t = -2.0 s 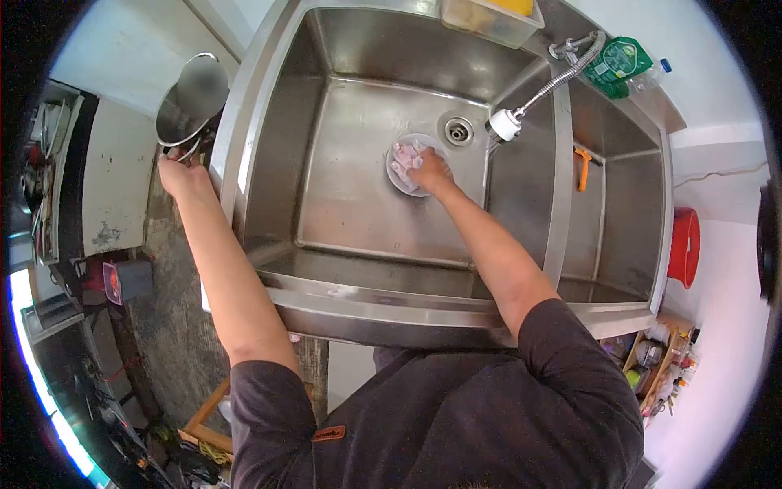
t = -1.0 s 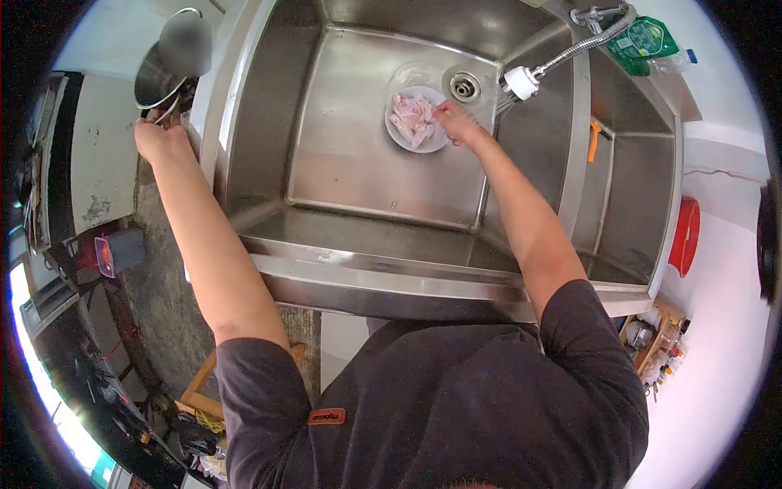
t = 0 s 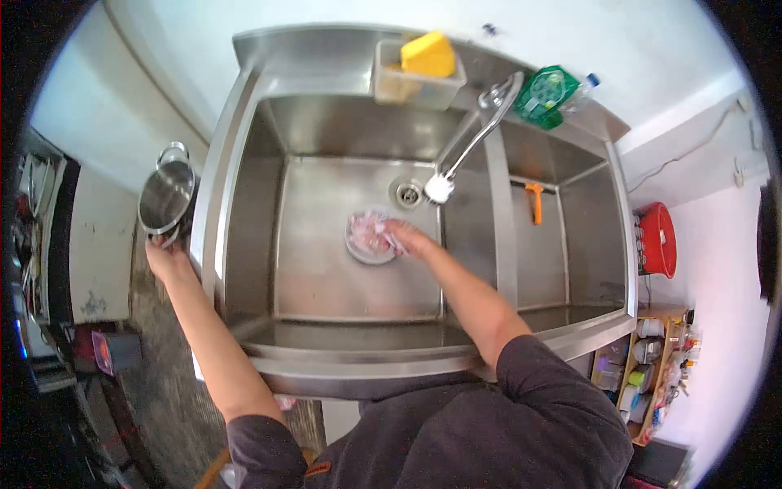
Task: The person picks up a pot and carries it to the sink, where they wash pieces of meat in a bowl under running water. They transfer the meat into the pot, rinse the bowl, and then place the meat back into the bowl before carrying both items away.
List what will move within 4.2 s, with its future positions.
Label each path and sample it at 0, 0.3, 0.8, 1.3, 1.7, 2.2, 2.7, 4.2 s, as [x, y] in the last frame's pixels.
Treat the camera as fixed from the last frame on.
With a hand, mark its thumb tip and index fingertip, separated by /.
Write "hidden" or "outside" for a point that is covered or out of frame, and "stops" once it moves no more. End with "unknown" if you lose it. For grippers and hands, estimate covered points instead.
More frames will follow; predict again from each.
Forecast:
left hand: [149, 234]/[158, 226] [149, 238]/[157, 229] [150, 238]/[157, 228] [150, 239]/[160, 228] [150, 242]/[159, 232] [150, 241]/[157, 231] [151, 238]/[161, 230] [149, 239]/[157, 243]
right hand: [381, 226]/[376, 231] [383, 228]/[379, 231] [383, 232]/[379, 237] [377, 236]/[377, 243] [379, 233]/[373, 237] [379, 233]/[374, 236] [379, 231]/[377, 235] [368, 244]/[373, 232]

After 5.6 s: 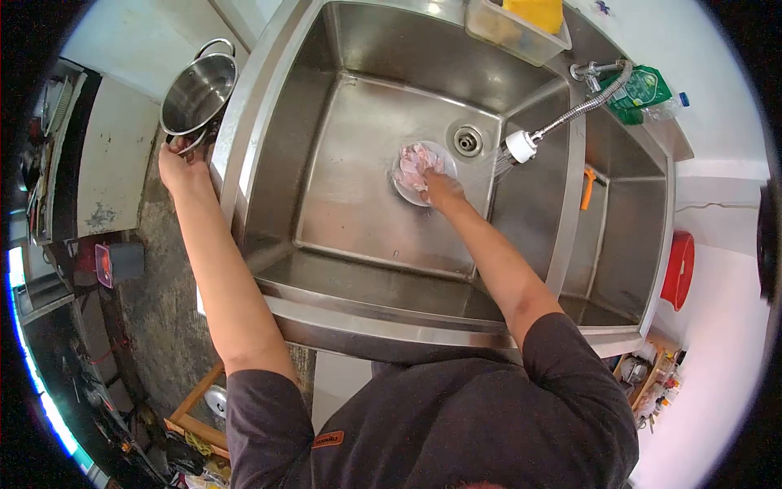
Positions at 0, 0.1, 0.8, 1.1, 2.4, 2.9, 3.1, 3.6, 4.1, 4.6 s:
right hand: [422, 195]/[428, 178] [424, 193]/[428, 176] [431, 175]/[443, 165] [432, 176]/[437, 164] [426, 169]/[432, 158] [437, 166]/[442, 159] [429, 171]/[434, 161] [433, 167]/[444, 158] [429, 174]/[435, 168] [413, 191]/[421, 173]

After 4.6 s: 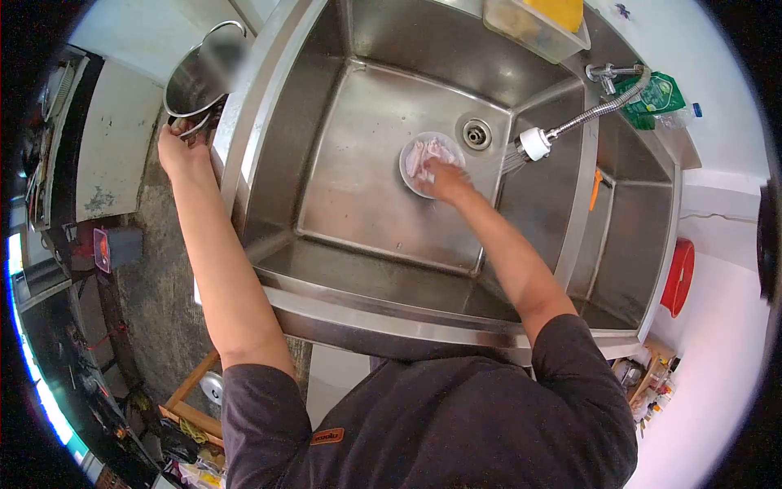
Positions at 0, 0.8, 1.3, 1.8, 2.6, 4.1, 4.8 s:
raw meat pieces: [428, 160] [431, 165] [429, 165] [430, 165] [426, 162] [445, 169] [449, 166]
right hand: [420, 183]/[429, 165] [448, 162]/[457, 155] [438, 173]/[456, 169] [443, 157]/[456, 157] [416, 168]/[430, 150] [450, 153]/[443, 159] [448, 149]/[439, 147]

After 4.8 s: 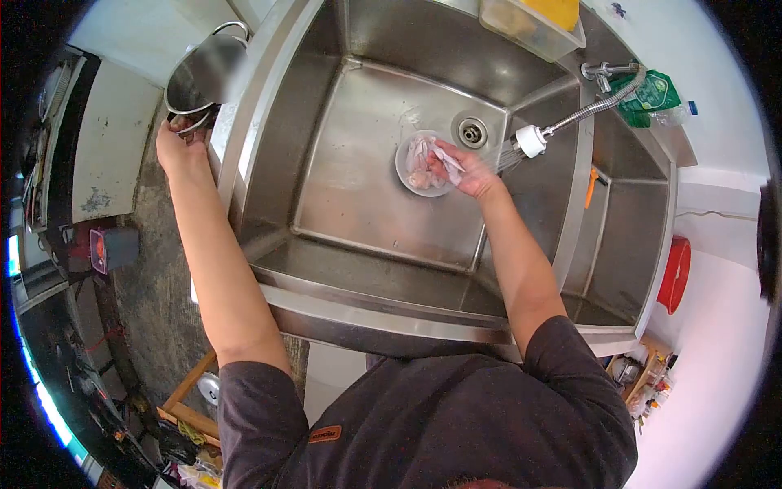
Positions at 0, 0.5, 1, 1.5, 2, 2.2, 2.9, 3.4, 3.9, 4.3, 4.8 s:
raw meat pieces: [445, 164] [445, 169] [423, 162] [422, 153] [427, 160] [419, 161] [425, 164] [430, 156] [428, 164] [457, 174] [462, 169]
right hand: [444, 146]/[435, 145] [441, 152]/[436, 153] [428, 158]/[433, 146] [409, 169]/[426, 156] [435, 157]/[451, 142] [428, 169]/[443, 152] [428, 162]/[445, 153] [432, 162]/[443, 155] [431, 174]/[448, 167] [453, 152]/[442, 158] [462, 151]/[452, 151]

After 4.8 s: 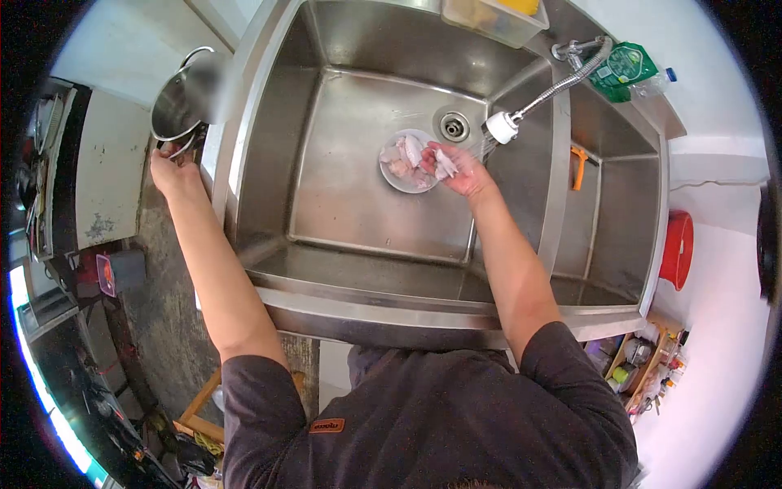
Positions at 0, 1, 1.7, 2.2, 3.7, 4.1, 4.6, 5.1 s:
stainless steel pot: [187, 103] [167, 83] [358, 141] [453, 167] [449, 150] [451, 149] [460, 154] [454, 148]
raw meat pieces: [442, 163] [463, 157] [476, 178] [506, 195] [443, 164] [447, 165] [454, 169] [448, 165]
left hand: [156, 148]/[164, 152] [111, 174]/[125, 174] [283, 164]/[297, 184] [402, 154]/[407, 167] [386, 148]/[392, 168] [393, 149]/[407, 153] [425, 159]/[410, 172] [403, 147]/[408, 158]
right hand: [441, 145]/[431, 146] [463, 135]/[458, 138] [476, 153]/[470, 155] [509, 177]/[505, 180] [508, 152]/[496, 153] [483, 173]/[473, 174] [479, 178]/[466, 182] [486, 172]/[479, 171]

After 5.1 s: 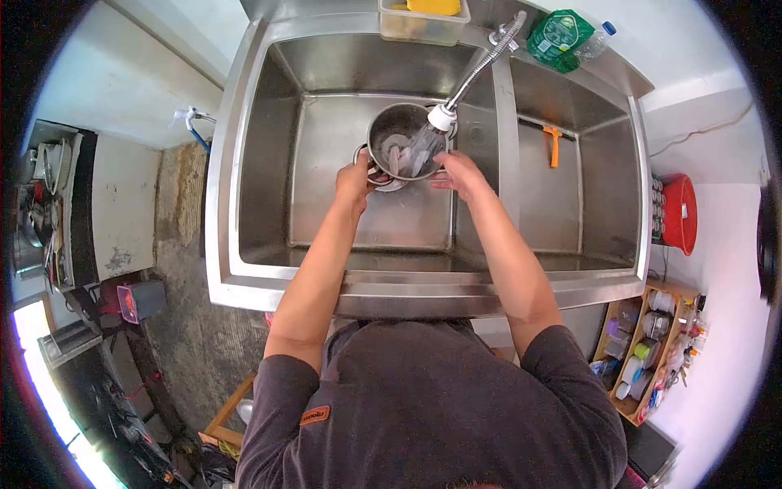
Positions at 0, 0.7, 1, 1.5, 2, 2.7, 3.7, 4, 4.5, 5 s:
stainless steel pot: [407, 143] [412, 140] [400, 133] [346, 111] [311, 103] [318, 101] [369, 126] [399, 143] [407, 160] [401, 159]
raw meat pieces: [404, 159] [399, 150] [391, 148] [348, 120] [311, 114] [316, 112] [367, 134] [400, 150] [409, 170] [404, 167]
left hand: [363, 150]/[372, 159] [371, 153]/[381, 161] [361, 149]/[372, 157] [312, 139]/[324, 139] [281, 140]/[295, 137] [286, 134]/[302, 131] [329, 142]/[342, 148] [354, 153]/[363, 157] [366, 169]/[375, 173] [370, 174]/[371, 179]
right hand: [437, 158]/[434, 159] [399, 159]/[411, 140] [392, 145]/[394, 134] [400, 169]/[405, 158] [385, 173]/[386, 155] [390, 157]/[390, 144] [418, 156]/[413, 154] [434, 159]/[431, 160] [423, 175]/[417, 170] [423, 171]/[417, 165]

